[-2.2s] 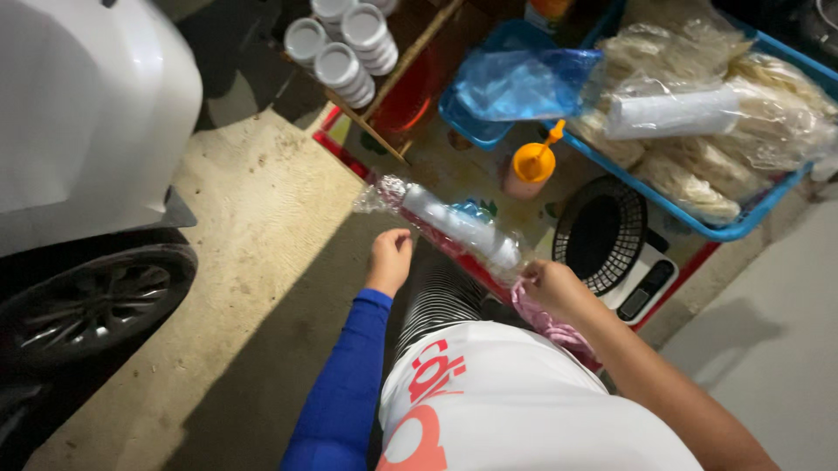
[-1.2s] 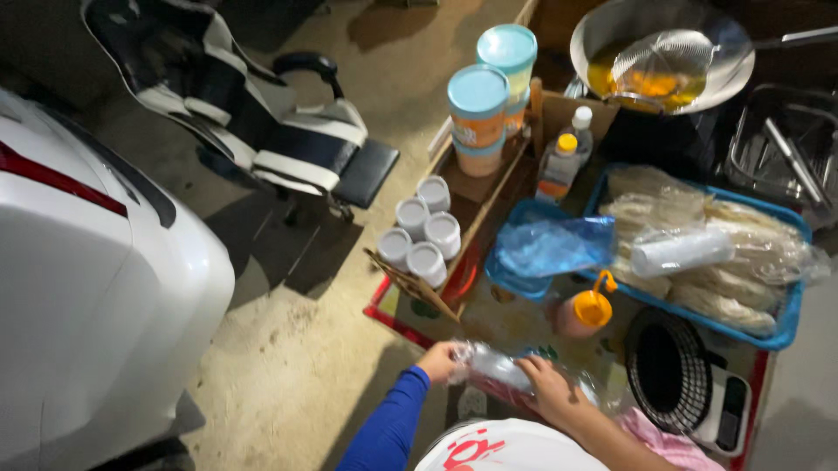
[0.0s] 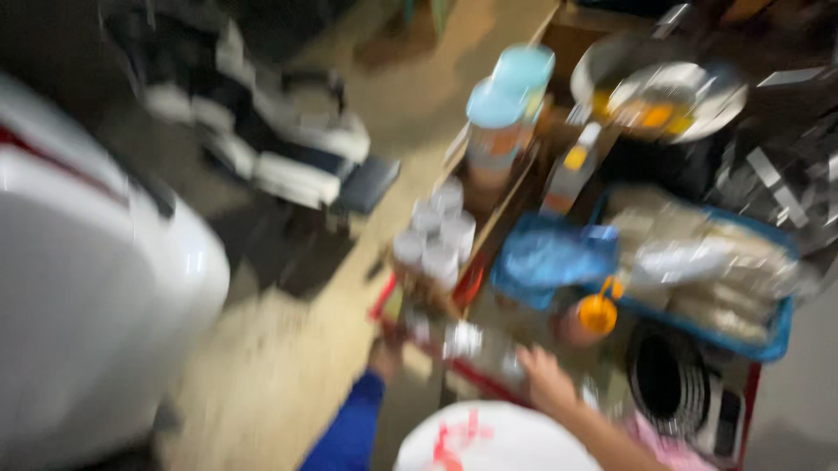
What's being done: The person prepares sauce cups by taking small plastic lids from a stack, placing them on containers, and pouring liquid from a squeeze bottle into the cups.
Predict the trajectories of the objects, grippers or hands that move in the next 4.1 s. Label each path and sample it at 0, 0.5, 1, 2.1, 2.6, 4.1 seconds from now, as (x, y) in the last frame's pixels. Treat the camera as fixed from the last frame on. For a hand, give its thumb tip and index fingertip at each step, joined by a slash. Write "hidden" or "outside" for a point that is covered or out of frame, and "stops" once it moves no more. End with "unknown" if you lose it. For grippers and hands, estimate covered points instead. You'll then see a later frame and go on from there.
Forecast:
clear plastic sleeve of small cups: (504, 360) (521, 352) stops
sauce squeeze bottle with orange cap: (588, 319) (588, 319) (588, 319) (588, 319) (588, 319) (631, 323)
small white plastic cup: hidden hidden (647, 377) (676, 339) stops
small white plastic cup: hidden hidden hidden (665, 367) (695, 367) (695, 367)
small white plastic cup: hidden (472, 331) (580, 363) (613, 377) (646, 407) hidden
left hand: (407, 313)/(417, 309) (468, 341)/(468, 339) (578, 375)/(577, 375) (622, 387)/(614, 389) (637, 417)/(630, 421) (630, 345)/(623, 303)
right hand: (529, 382)/(517, 350) (517, 369)/(525, 327) (637, 382)/(647, 366) (649, 393)/(660, 366) (655, 433)/(655, 386) (682, 428)/(663, 407)

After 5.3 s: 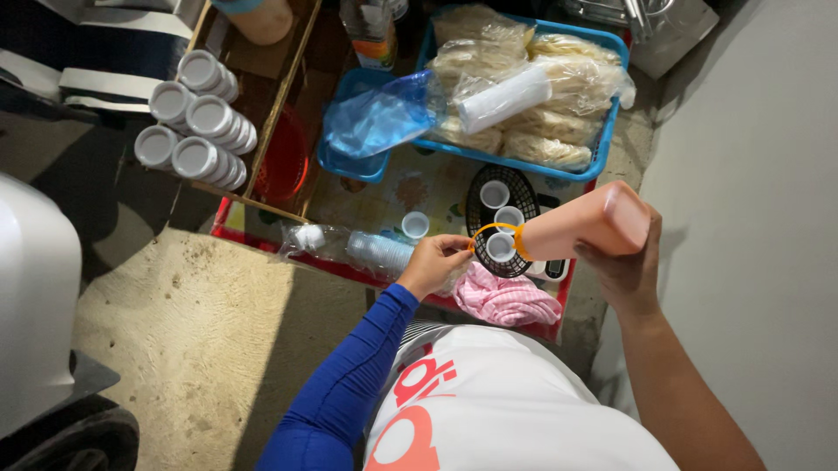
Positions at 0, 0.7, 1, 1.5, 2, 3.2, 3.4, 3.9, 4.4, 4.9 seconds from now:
sauce squeeze bottle with orange cap: (583, 225) (584, 213) (581, 210) (575, 215) (573, 214) (578, 188) stops
left hand: (471, 253)/(474, 243) (470, 248)/(473, 239) (467, 248)/(471, 238) (463, 254)/(466, 243) (464, 255)/(466, 245) (473, 231)/(476, 222) stops
right hand: (575, 247)/(625, 201) (579, 235)/(628, 189) (576, 233)/(623, 185) (571, 238)/(618, 187) (572, 236)/(613, 188) (572, 208)/(619, 166) (566, 205)/(613, 166) stops

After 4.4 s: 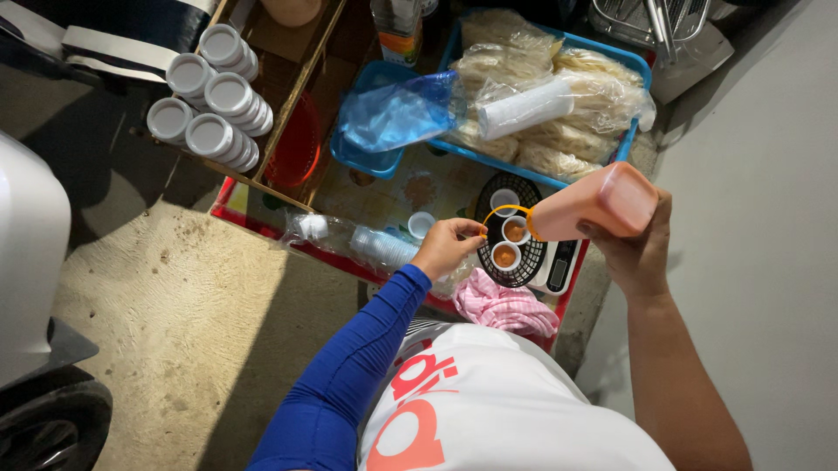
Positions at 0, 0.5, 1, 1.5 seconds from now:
sauce squeeze bottle with orange cap: (592, 207) (593, 207) (592, 206) (582, 182)
left hand: (483, 240)/(485, 231) (483, 239)/(485, 231) (484, 237)/(485, 229) (477, 218)/(478, 209)
right hand: (582, 226)/(628, 192) (584, 227)/(631, 194) (584, 225)/(630, 191) (570, 199)/(619, 166)

